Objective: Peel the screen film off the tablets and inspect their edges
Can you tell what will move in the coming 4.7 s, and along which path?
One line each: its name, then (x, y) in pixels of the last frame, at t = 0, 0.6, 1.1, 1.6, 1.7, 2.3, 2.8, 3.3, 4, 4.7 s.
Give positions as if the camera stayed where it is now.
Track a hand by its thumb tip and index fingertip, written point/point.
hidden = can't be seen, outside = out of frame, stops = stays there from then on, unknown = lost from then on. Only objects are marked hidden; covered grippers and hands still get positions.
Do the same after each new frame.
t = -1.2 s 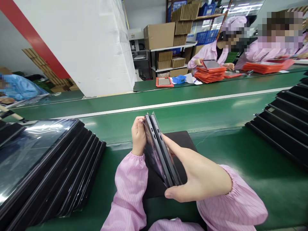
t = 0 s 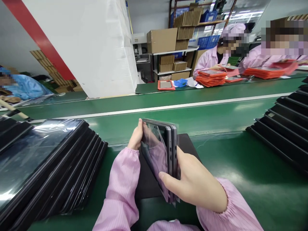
pair of dark gray tablets: (160, 158) (146, 149) (149, 148) (149, 147) (149, 147) (150, 147) (150, 148) (150, 151) (147, 155) (152, 161)
left hand: (140, 118)/(148, 125) (123, 115)/(130, 124) (127, 116)/(132, 123) (128, 116)/(133, 122) (128, 116)/(133, 122) (128, 116)/(132, 122) (128, 116)/(133, 123) (127, 116)/(135, 120) (129, 118)/(140, 119) (135, 123)/(146, 121)
right hand: (163, 173)/(155, 146) (160, 179)/(163, 175) (165, 182)/(166, 174) (166, 180)/(167, 172) (166, 179)/(168, 172) (167, 178)/(169, 171) (167, 184)/(168, 173) (166, 195)/(167, 178) (163, 201)/(162, 184) (160, 200)/(163, 185)

